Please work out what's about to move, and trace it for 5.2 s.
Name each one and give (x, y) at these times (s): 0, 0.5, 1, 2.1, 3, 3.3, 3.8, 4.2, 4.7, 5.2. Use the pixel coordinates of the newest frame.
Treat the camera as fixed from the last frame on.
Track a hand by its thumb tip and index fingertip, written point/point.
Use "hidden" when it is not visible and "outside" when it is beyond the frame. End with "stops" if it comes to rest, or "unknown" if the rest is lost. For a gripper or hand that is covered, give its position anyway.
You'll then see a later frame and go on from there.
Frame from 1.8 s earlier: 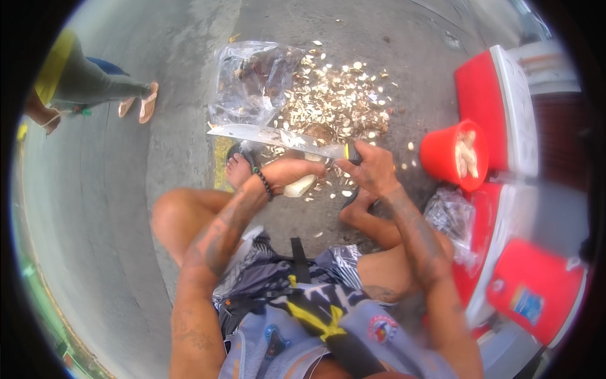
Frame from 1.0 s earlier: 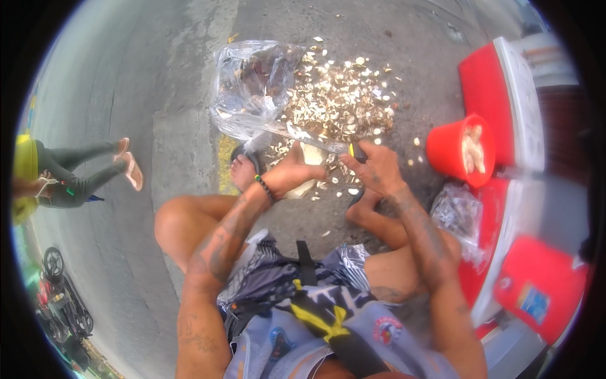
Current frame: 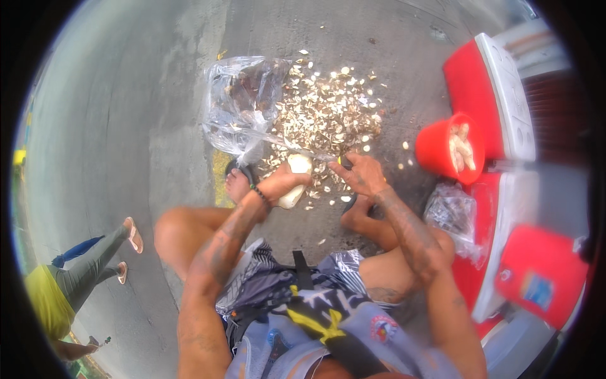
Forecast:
machete with black and yellow handle: (289, 145) (330, 134) (281, 133) (277, 135) (285, 121) (277, 131) (313, 111) (270, 134) (295, 90) (259, 153)
partly peeled white cassava root: (296, 180) (297, 173) (294, 160) (299, 156) (288, 150) (290, 153) (290, 149) (287, 151) (282, 150) (292, 164)
left hand: (314, 180)/(313, 166) (314, 182)/(306, 159) (313, 167)/(312, 151) (314, 170)/(295, 141) (306, 165)/(284, 139) (303, 160)/(282, 140) (302, 159)/(277, 134) (302, 158)/(280, 136) (307, 162)/(298, 150) (299, 167)/(309, 169)
right hand: (331, 164)/(353, 170) (350, 152)/(368, 167) (325, 165)/(343, 165) (323, 163)/(346, 167) (332, 155)/(343, 156) (329, 161)/(347, 164) (346, 140)/(360, 160) (331, 164)/(345, 166) (343, 142)/(350, 155) (317, 171)/(340, 167)

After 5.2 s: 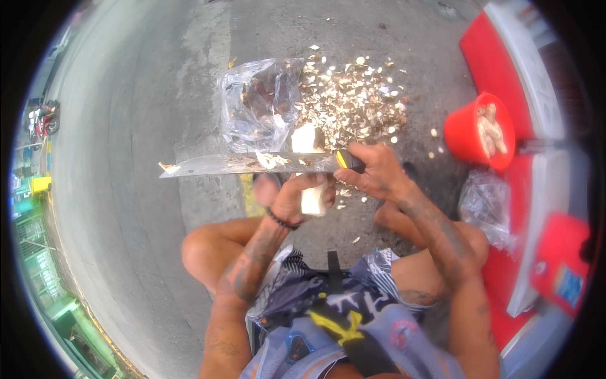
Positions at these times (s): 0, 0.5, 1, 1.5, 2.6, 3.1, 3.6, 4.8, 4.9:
machete with black and yellow handle: (275, 163) (328, 101) (286, 164) (323, 108) (306, 102) (295, 116) (286, 144) (289, 149) (292, 149)
partly peeled white cassava root: (310, 171) (300, 164) (306, 169) (307, 168) (305, 157) (307, 153) (312, 162) stops
left hand: (317, 174)/(329, 173) (304, 168)/(317, 160) (317, 176)/(324, 180) (311, 178)/(325, 171) (326, 165)/(312, 149) (322, 154)/(311, 137) (329, 164)/(320, 154) (328, 168)/(317, 158) (331, 169)/(319, 158)
right hand: (336, 176)/(362, 168) (358, 134)/(373, 150) (340, 178)/(363, 171) (359, 138)/(377, 156) (355, 142)/(359, 157) (349, 149)/(364, 154) (334, 170)/(361, 167) stops

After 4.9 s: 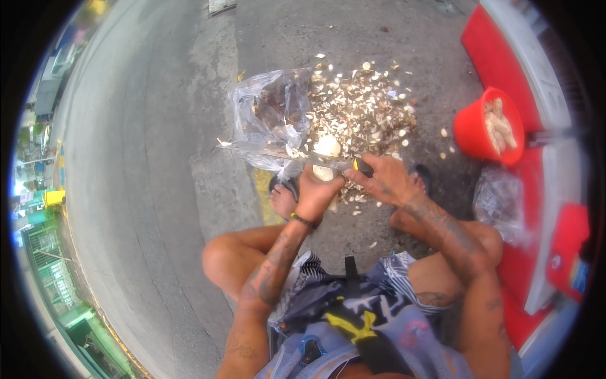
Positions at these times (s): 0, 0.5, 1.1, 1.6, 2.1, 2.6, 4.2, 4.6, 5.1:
machete with black and yellow handle: (305, 157) (304, 142) (321, 145) (336, 122) (314, 112) (299, 152) (307, 125) (300, 151) (305, 133)
left hand: (343, 175)/(331, 165) (338, 173)/(327, 160) (333, 170)/(324, 158) (345, 177)/(333, 158) (340, 171)/(324, 149) (323, 168)/(316, 158) (329, 173)/(319, 156) (322, 168)/(323, 164) (318, 167)/(323, 161)
right hand: (348, 178)/(371, 175) (350, 167)/(371, 171) (354, 167)/(375, 174) (370, 151)/(380, 164) (359, 154)/(373, 168) (347, 174)/(370, 173) (353, 153)/(366, 163) (346, 175)/(366, 176) (352, 162)/(365, 169)

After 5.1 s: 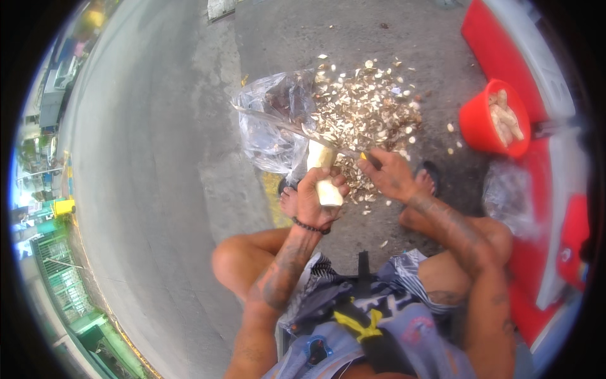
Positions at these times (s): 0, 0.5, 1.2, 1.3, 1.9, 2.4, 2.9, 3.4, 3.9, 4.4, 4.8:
machete with black and yellow handle: (311, 135) (325, 148) (314, 123) (316, 124) (317, 154) (319, 164) (330, 164) (335, 162) (324, 169) (319, 146) (368, 129)
partly peeled white cassava root: (324, 171) (328, 173) (332, 164) (336, 165) (333, 174) (339, 179) (344, 182) (338, 184) (346, 188) (333, 175) (337, 170)
left hand: (325, 169)/(330, 162) (328, 173)/(332, 165) (330, 164)/(337, 152) (337, 165)/(342, 154) (347, 169)/(338, 159) (346, 179)/(342, 172) (347, 176)/(350, 176) (350, 172)/(350, 169) (356, 190)/(354, 180) (344, 179)/(330, 162) (347, 178)/(331, 159)
right hand: (359, 162)/(372, 169) (364, 161)/(382, 168) (363, 154)/(376, 164) (362, 157)/(376, 165) (361, 171)/(382, 171) (361, 178)/(383, 170) (363, 176)/(385, 169) (369, 175)/(389, 173) (364, 181)/(385, 172) (361, 165)/(379, 168) (387, 152)/(401, 165)

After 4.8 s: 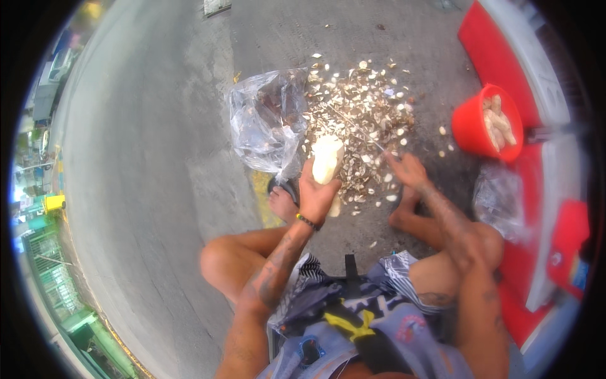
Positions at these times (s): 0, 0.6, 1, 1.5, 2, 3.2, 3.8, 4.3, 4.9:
machete with black and yellow handle: (360, 130) (309, 160) (338, 139) (310, 121) (310, 129) (372, 32) (408, 156) (365, 157) (376, 154)
partly peeled white cassava root: (328, 171) (323, 171) (318, 170) (318, 160) (318, 158) (361, 181) (351, 222) (343, 226) (344, 205)
left hand: (337, 179)/(322, 159) (335, 173)/(330, 163) (331, 174)/(324, 160) (325, 171)/(306, 148) (322, 169)/(305, 144) (391, 195)/(381, 156) (369, 226)/(357, 201) (364, 230)/(355, 214) (365, 214)/(347, 186)
right hand: (378, 153)/(392, 167) (354, 175)/(374, 169) (368, 158)/(385, 163) (363, 153)/(372, 165) (359, 156)/(373, 166) (410, 108)/(398, 129) (410, 209)/(402, 218) (384, 214)/(382, 224) (387, 214)/(387, 216)

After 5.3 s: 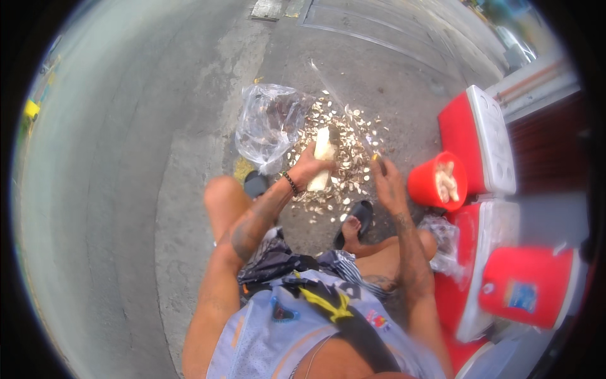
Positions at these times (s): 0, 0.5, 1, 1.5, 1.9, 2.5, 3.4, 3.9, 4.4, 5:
machete with black and yellow handle: (350, 118) (305, 157) (304, 162) (330, 141) (305, 159) (330, 149) (326, 142) (301, 159) (323, 139) (312, 154)
partly peeled white cassava root: (322, 159) (318, 171) (317, 174) (311, 180) (315, 179) (314, 180) (308, 167) (315, 171) stops
left hand: (337, 169)/(328, 148) (331, 174)/(331, 163) (331, 176)/(329, 166) (325, 187)/(321, 172) (327, 181)/(322, 171) (327, 190)/(326, 178) (321, 173)/(314, 160) (325, 172)/(326, 175) (328, 179)/(326, 173) (323, 176)/(322, 177)
right hand: (372, 162)/(374, 168) (334, 175)/(354, 175) (333, 180)/(354, 179) (355, 163)/(365, 177) (336, 177)/(353, 183) (344, 172)/(356, 178) (348, 165)/(353, 179) (334, 177)/(354, 181) (348, 165)/(356, 180) (336, 172)/(348, 183)

